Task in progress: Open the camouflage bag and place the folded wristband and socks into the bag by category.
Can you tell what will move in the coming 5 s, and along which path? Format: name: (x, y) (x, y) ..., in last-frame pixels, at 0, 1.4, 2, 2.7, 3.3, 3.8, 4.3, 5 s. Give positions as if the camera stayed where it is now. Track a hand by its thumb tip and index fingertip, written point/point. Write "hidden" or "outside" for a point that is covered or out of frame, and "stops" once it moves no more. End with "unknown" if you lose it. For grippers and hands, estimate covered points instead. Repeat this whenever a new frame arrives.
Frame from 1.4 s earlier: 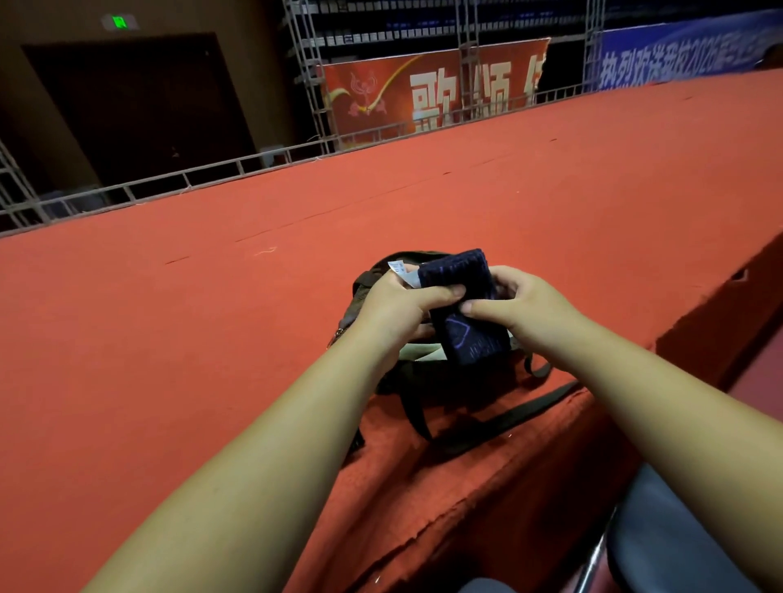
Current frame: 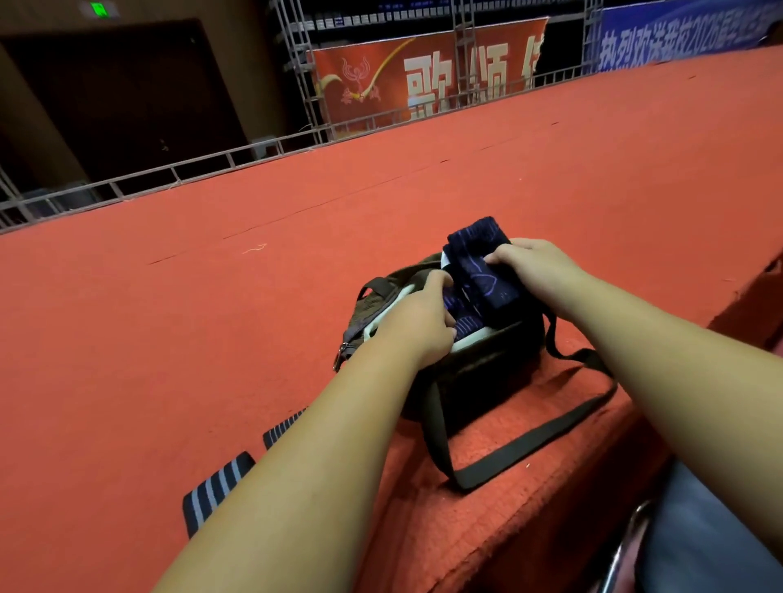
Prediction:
camouflage tote bag: (453, 355) (468, 334) (469, 340) (468, 343) (452, 358) stops
folded navy and purple socks: (487, 271) (479, 284) (483, 292) (482, 292) (446, 320) stops
black wristband bundle with wide gray stripes: (218, 494) (218, 494) (218, 494) (218, 494) (218, 494) (218, 494) (233, 520) (238, 529)
left hand: (446, 331)/(449, 285) (461, 318)/(470, 272) (460, 317)/(468, 276) (463, 332)/(468, 279) (409, 438)/(438, 370) (169, 555)/(182, 513) (203, 536)/(194, 491) (201, 520)/(192, 511)
right hand: (488, 260)/(487, 270) (489, 268)/(492, 274) (496, 285)/(506, 287) (497, 285)/(503, 290) (476, 327)/(458, 309) (292, 481)/(260, 490) (293, 544)/(260, 544) (271, 551)/(262, 516)

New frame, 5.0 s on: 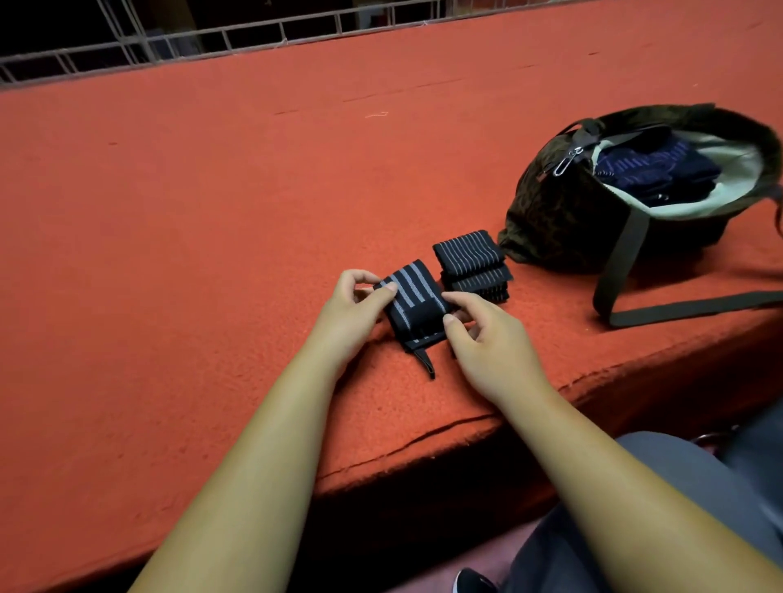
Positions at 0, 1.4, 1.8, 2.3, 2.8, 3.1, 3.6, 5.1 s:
camouflage tote bag: (639, 202) (639, 202) (639, 202) (639, 202) (642, 196) (653, 193) (658, 176) (647, 188)
black wristband bundle with wide gray stripes: (415, 303) (511, 276) (638, 199) (720, 133) (658, 90) (608, 140) (577, 143) (599, 141)
left hand: (396, 285)/(383, 280) (503, 295)/(490, 247) (635, 215)/(621, 173) (610, 115)/(576, 116) (565, 143)/(563, 148) (555, 152)/(563, 157) (555, 89)/(565, 86) (460, 261)/(460, 258)
right hand: (451, 317)/(442, 294) (518, 323)/(528, 261) (642, 224)/(653, 186) (723, 143)/(725, 118) (667, 96)/(651, 89) (623, 130)/(608, 126) (583, 138)/(579, 165) (504, 264)/(502, 265)

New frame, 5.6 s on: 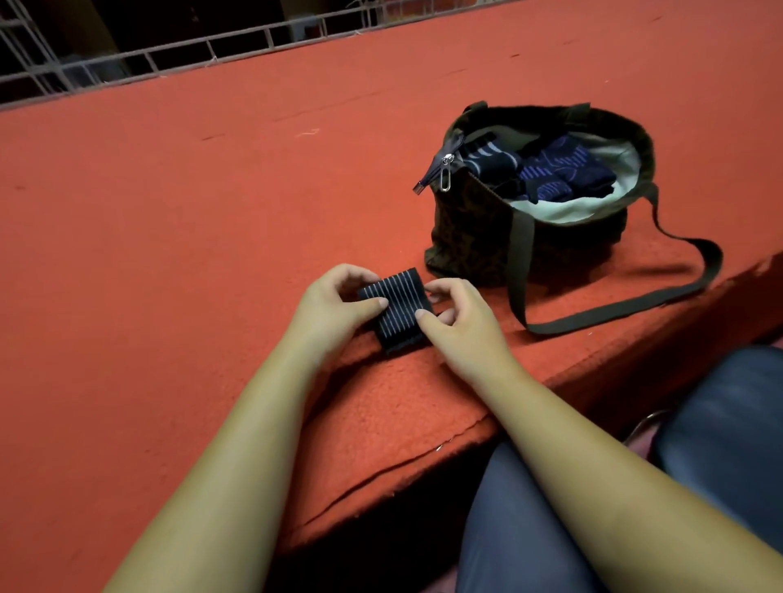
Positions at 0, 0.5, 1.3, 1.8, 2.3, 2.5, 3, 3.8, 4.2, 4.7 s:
black pinstriped wristband: (398, 307) (368, 350) (364, 367) (393, 302) (545, 144) (571, 132) (518, 168) (540, 159) stops
black pinstriped wristband: (405, 342) (405, 342) (405, 342) (405, 342) (405, 342) (405, 342) (405, 342) (405, 342) (400, 314) (396, 315)
left hand: (379, 308)/(377, 288) (347, 359)/(345, 336) (345, 378)/(346, 358) (374, 292)/(366, 266) (491, 143)/(495, 122) (491, 142)/(509, 134) (480, 168)/(500, 158) (389, 254)/(395, 240) (389, 312)/(376, 296) (385, 325)/(383, 306)
right hand: (421, 311)/(425, 289) (385, 362)/(378, 338) (380, 384)/(376, 345) (409, 289)/(410, 280) (571, 122)/(558, 157) (588, 111)/(585, 149) (528, 153)/(541, 175) (558, 206)/(547, 199) (425, 305)/(434, 295) (414, 320)/(428, 284)

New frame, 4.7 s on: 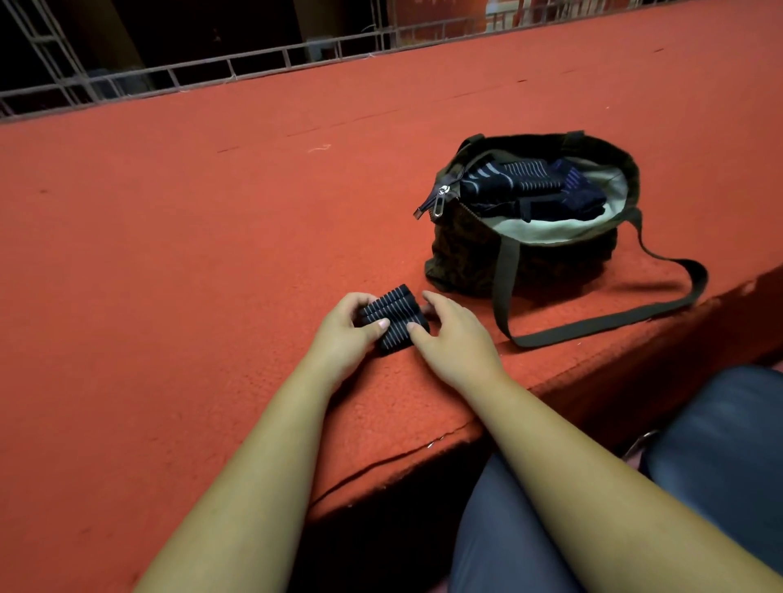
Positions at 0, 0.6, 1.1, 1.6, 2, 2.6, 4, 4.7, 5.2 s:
camouflage tote bag: (529, 223) (529, 223) (529, 223) (529, 223) (529, 223) (536, 227) (519, 209) (524, 210) (539, 214)
black pinstriped wristband: (394, 319) (419, 300) (572, 185) (580, 159) (560, 182) (563, 177) (563, 177) hidden hidden
left hand: (383, 329)/(382, 311) (400, 295)/(407, 283) (527, 194)/(536, 165) (522, 179)/(536, 175) (518, 192)/(532, 186) (459, 156)/(462, 142) (410, 139)/(423, 130) (422, 131)/(427, 117) (539, 161)/(522, 151)
right hand: (410, 324)/(425, 291) (434, 305)/(438, 286) (594, 180)/(589, 168) (605, 146)/(593, 171) (577, 169)/(580, 181) (598, 169)/(626, 165) (487, 111)/(495, 135) (556, 128)/(568, 140) (557, 131)/(569, 151)

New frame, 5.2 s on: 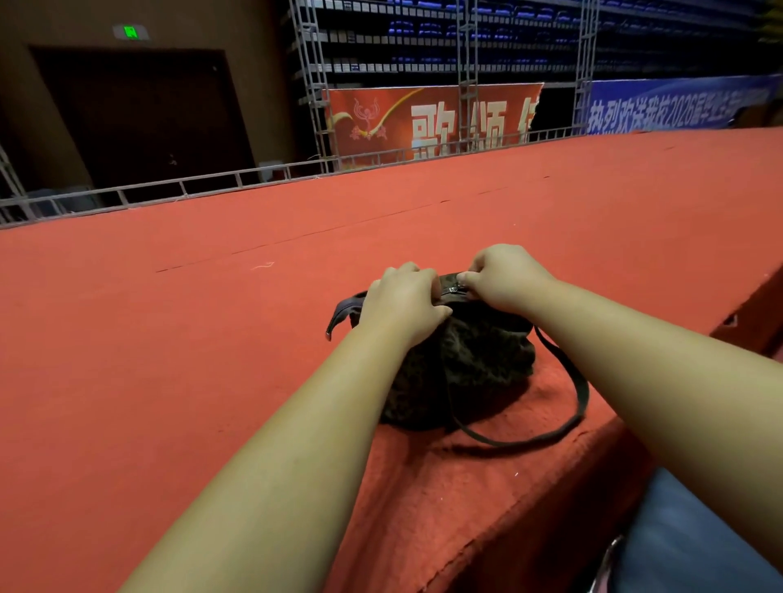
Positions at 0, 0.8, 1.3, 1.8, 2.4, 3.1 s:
camouflage tote bag: (455, 355) (458, 350) (454, 352) (450, 354) (592, 358) outside
left hand: (450, 305)/(435, 295) (417, 297)/(415, 302) (398, 295)/(396, 280) (389, 301)/(379, 298) (527, 278)/(512, 277) (775, 533)/(758, 529)
right hand: (462, 276)/(475, 292) (540, 276)/(541, 281) (504, 292)/(480, 257) (499, 280)/(492, 279) (650, 229)/(647, 225) outside

